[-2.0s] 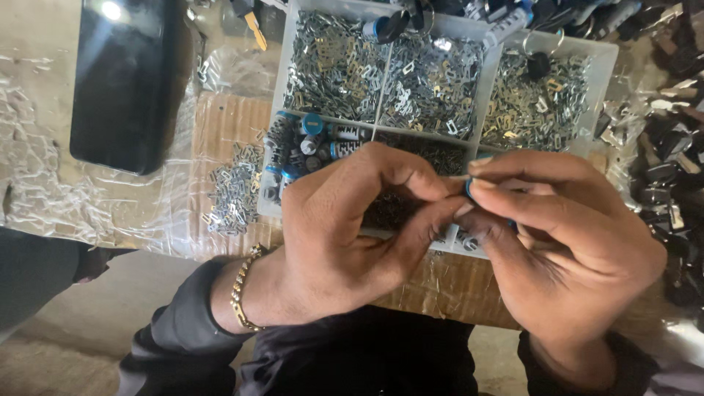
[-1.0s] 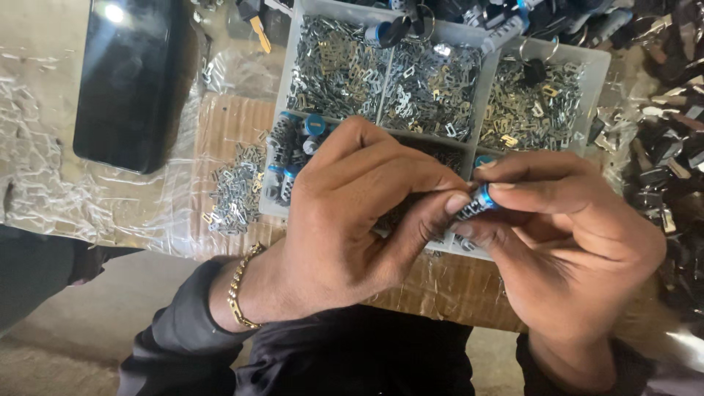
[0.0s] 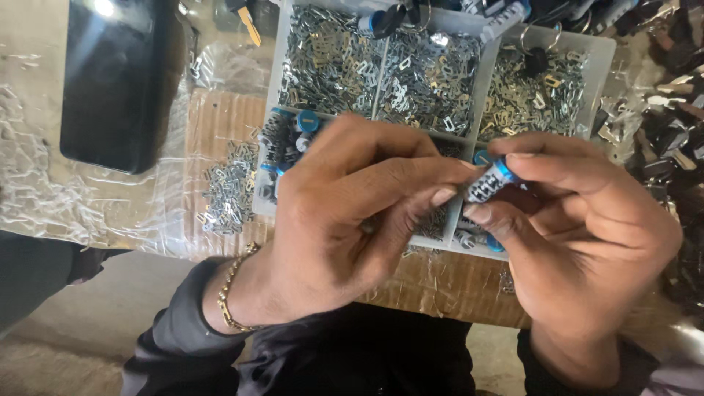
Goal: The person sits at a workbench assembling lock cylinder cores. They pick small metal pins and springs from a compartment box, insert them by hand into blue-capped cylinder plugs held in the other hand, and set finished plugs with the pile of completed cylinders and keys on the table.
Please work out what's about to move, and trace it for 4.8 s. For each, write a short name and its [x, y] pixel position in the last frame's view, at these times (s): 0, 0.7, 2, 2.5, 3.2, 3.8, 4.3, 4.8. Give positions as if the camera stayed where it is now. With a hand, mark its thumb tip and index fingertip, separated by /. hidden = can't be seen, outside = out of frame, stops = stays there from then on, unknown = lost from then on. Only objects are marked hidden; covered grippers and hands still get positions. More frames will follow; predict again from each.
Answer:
blue-capped lock cylinder plug: [491, 181] [466, 198] [480, 188] [498, 170] [466, 204] [490, 184] [495, 173] [491, 187]
left hand: [444, 193]/[461, 167] [463, 203]/[459, 174] [446, 202]/[447, 172] [452, 183]/[448, 165] [455, 221]/[456, 198] [456, 202]/[459, 175] [440, 180]/[427, 162] [456, 204]/[447, 185]
right hand: [482, 200]/[518, 153] [455, 189]/[475, 165] [477, 192]/[500, 163] [487, 194]/[524, 146] [464, 207]/[482, 189] [483, 199]/[516, 159] [480, 198]/[518, 154] [481, 202]/[513, 168]

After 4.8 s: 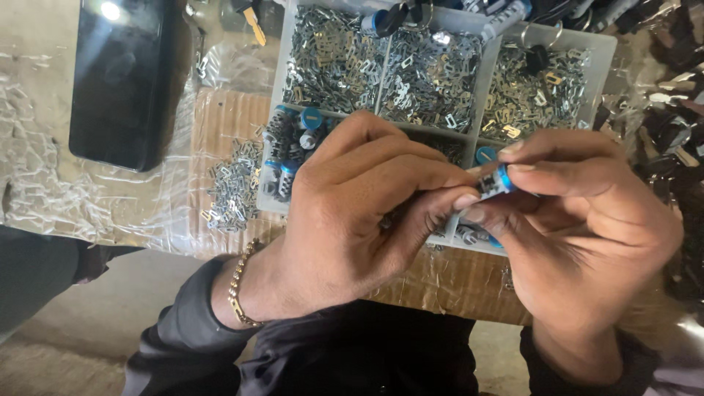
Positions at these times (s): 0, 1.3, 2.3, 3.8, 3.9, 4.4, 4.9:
blue-capped lock cylinder plug: [493, 184] [474, 335] [610, 346] [462, 348] [455, 346] [432, 375] [485, 356]
left hand: [458, 200]/[450, 181] [647, 238]/[686, 225] [270, 288]/[265, 286] [393, 310]/[404, 306] [423, 334]/[434, 336] [437, 373]/[443, 347] [410, 323]/[431, 310]
right hand: [483, 198]/[515, 164] [465, 353]/[495, 332] [587, 359]/[634, 347] [453, 368]/[482, 336] [451, 370]/[475, 336] [439, 390]/[456, 358] [476, 379]/[504, 345]

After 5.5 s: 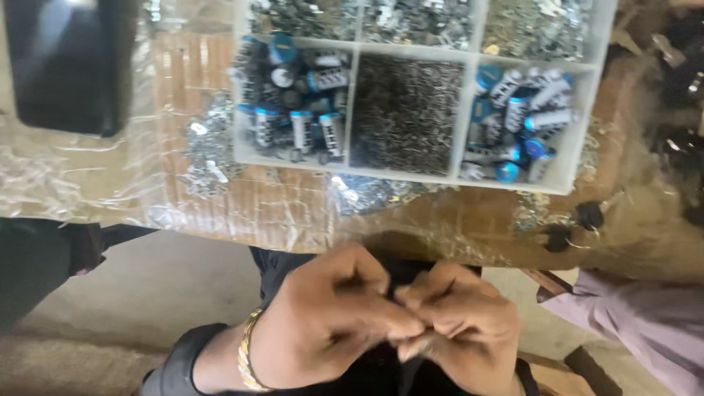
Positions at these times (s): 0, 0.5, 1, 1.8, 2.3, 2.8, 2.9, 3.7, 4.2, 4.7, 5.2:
blue-capped lock cylinder plug: [476, 308] [462, 310] [473, 309] [443, 289] [456, 312] [515, 307] [526, 322] [388, 323] [409, 288] [408, 284] [407, 302]
left hand: [377, 332]/[394, 315] [403, 268]/[412, 226] [369, 264]/[388, 235] [410, 311]/[422, 304] [436, 316]/[446, 286] [450, 274]/[470, 234] [438, 274]/[457, 242] [368, 329]/[365, 281] [301, 260]/[284, 219] [302, 285]/[307, 272] [381, 329]/[396, 321]
right hand: [407, 342]/[414, 306] [453, 330]/[477, 289] [466, 329]/[487, 295] [443, 314]/[457, 273] [469, 330]/[477, 296] [510, 331]/[542, 300] [511, 333]/[544, 300] [398, 331]/[400, 297] [408, 316]/[418, 274] [406, 307]/[418, 261] [407, 321]/[410, 283]

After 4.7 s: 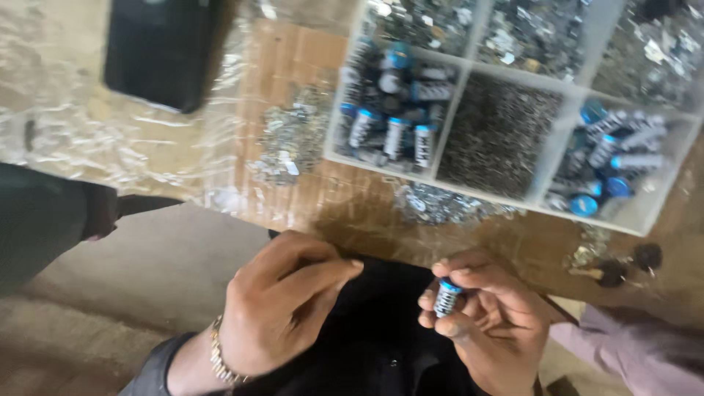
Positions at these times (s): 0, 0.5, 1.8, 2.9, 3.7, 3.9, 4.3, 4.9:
blue-capped lock cylinder plug: [447, 298] [440, 315] [455, 307] [490, 304] [436, 330] [419, 329] [432, 339] [434, 327]
pair of black-headed keys on a ring: [629, 267] [629, 267] [629, 267] [443, 278] [413, 360] [420, 365] [422, 364] [413, 333]
left hand: [344, 285]/[354, 273] [422, 340]/[445, 335] [456, 323]/[468, 316] [480, 303]/[474, 268] [405, 347]/[436, 340] [397, 364]/[419, 347] [403, 362]/[419, 345] [401, 334]/[421, 322]
right hand: [441, 321]/[461, 277] [439, 335]/[444, 297] [458, 334]/[476, 299] [505, 312]/[520, 284] [447, 331]/[442, 320] [434, 328]/[437, 321] [441, 340]/[446, 330] [446, 333]/[445, 316]

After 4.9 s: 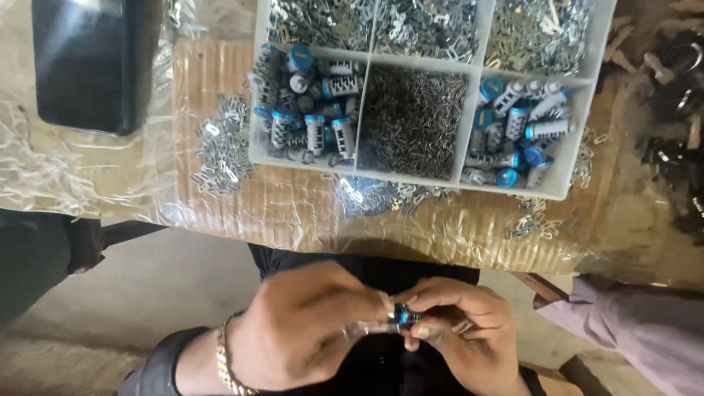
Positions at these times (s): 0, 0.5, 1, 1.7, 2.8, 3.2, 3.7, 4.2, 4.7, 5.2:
blue-capped lock cylinder plug: hidden hidden hidden hidden [522, 87] [507, 106] [507, 106] [506, 106] [511, 108] [497, 129]
pair of black-headed keys on a ring: [372, 323] [374, 316] [379, 324] [390, 339] hidden hidden hidden hidden hidden hidden
left hand: [364, 326]/[378, 311] [381, 311]/[380, 301] [377, 320]/[382, 316] [387, 347]/[402, 327] [433, 132]/[424, 119] [445, 137]/[449, 115] [447, 137]/[440, 113] [448, 133]/[442, 107] [444, 128]/[439, 109] [469, 130]/[464, 106]
right hand: [418, 321]/[415, 304] [436, 316]/[426, 301] [435, 323]/[425, 308] [420, 330]/[418, 321] [535, 69]/[526, 17] [503, 136]/[538, 79] [494, 135]/[535, 75] [489, 134]/[539, 74] [488, 139]/[548, 78] [491, 145]/[526, 100]

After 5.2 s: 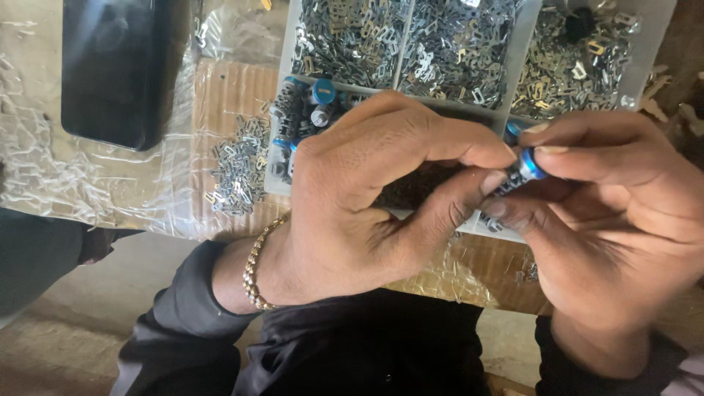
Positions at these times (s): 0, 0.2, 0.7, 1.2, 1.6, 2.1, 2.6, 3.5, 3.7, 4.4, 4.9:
blue-capped lock cylinder plug: [519, 173] [516, 175] [512, 173] [511, 175] [500, 170] [503, 175] [534, 142] [501, 170] [504, 166] [519, 168] [508, 168]
left hand: [491, 181]/[489, 161] [485, 177]/[479, 163] [484, 176]/[459, 169] [488, 179]/[452, 163] [475, 184]/[456, 170] [465, 188]/[458, 172] [462, 154]/[481, 128] [481, 182]/[458, 150] [492, 172]/[465, 132] [483, 173]/[468, 126] [481, 177]/[461, 145]
right hand: [511, 188]/[553, 148] [510, 187]/[543, 152] [506, 187]/[540, 151] [505, 194]/[539, 159] [498, 185]/[530, 154] [506, 185]/[537, 154] [514, 174]/[568, 125] [492, 186]/[521, 150] [497, 188]/[531, 146] [505, 183]/[550, 145] [503, 190]/[535, 153]

